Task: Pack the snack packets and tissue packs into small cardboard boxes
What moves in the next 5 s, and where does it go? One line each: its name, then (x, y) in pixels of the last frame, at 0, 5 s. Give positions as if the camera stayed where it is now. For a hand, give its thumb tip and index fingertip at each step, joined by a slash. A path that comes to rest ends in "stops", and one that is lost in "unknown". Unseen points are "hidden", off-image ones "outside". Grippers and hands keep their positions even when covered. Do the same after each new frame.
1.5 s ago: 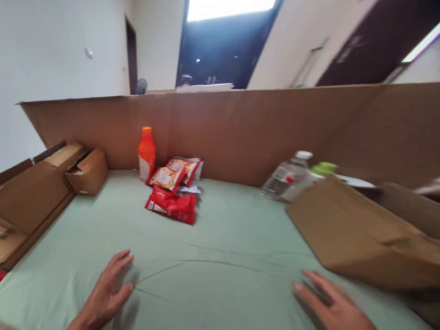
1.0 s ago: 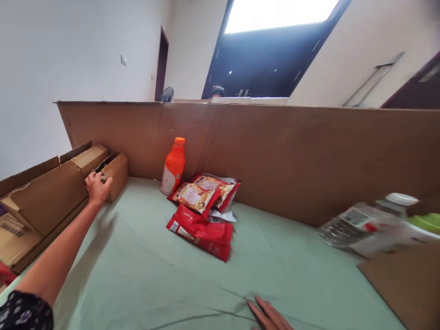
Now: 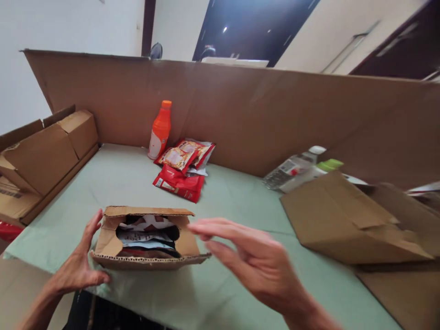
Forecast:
open brown cardboard box: (38, 158) (162, 239)
left hand: (109, 278)/(99, 214) (116, 258)/(121, 261)
right hand: (203, 240)/(188, 232) (250, 282)/(239, 267)

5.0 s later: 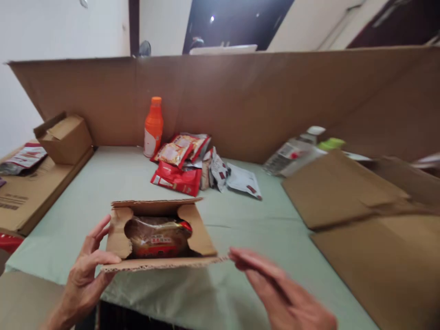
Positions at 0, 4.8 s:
open brown cardboard box: (159, 238) (273, 180)
left hand: (111, 262)/(117, 265) (116, 221)/(118, 203)

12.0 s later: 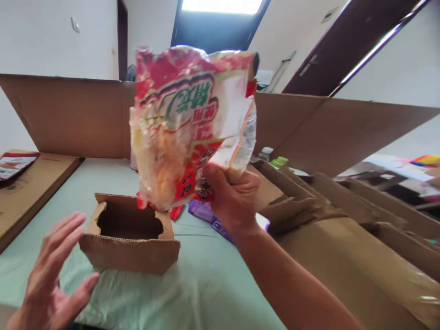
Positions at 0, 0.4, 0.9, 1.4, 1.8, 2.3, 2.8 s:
small cardboard box: (131, 237) (142, 260) (140, 257) (145, 239) (145, 237) (146, 234) (147, 242)
large red and clear noodle bag: (192, 128) (128, 210) (133, 209) (131, 235) (141, 231) (141, 231) hidden
left hand: (92, 263)/(88, 229) (111, 269)/(115, 271) (116, 274)/(106, 254) (114, 283)/(107, 251) (105, 257)/(101, 222) (112, 232)/(112, 212) (116, 252)/(125, 222)
right hand: (198, 167)/(191, 178) (167, 215)/(155, 221) (165, 214)/(168, 229) (152, 242)/(151, 240) (184, 229)/(175, 223) (168, 231)/(163, 201) (170, 264)/(158, 227)

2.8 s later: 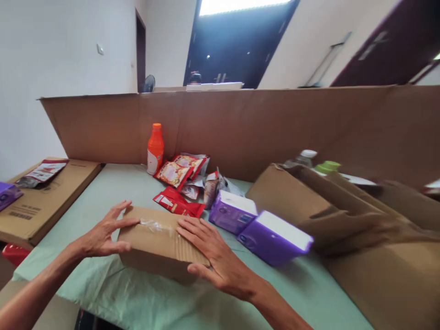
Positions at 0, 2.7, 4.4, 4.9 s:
small cardboard box: hidden outside (165, 278) (178, 268)
small cardboard box: (162, 243) hidden (84, 154) (84, 154)
purple tissue pack: (275, 238) (275, 238) (236, 250) (155, 254)
right hand: (185, 267)/(173, 229) outside (258, 274)/(250, 213) (155, 270)/(151, 241)

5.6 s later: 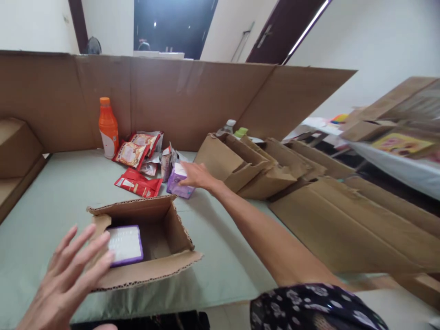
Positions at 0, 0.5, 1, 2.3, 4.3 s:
small cardboard box: (144, 243) (138, 238) (137, 236) (140, 239) hidden
open brown cardboard box: (225, 161) (225, 161) (225, 161) (225, 161) (243, 192)
purple tissue pack: (181, 181) (167, 225) (146, 237) hidden hidden
left hand: (107, 309)/(110, 255) (105, 270)/(106, 267) (102, 270)/(105, 263) (106, 285)/(116, 240) (148, 275)/(144, 237)
right hand: (180, 182)/(180, 167) (168, 242)/(165, 202) (154, 248)/(144, 226) (175, 248)/(159, 230) (254, 206)/(255, 213)

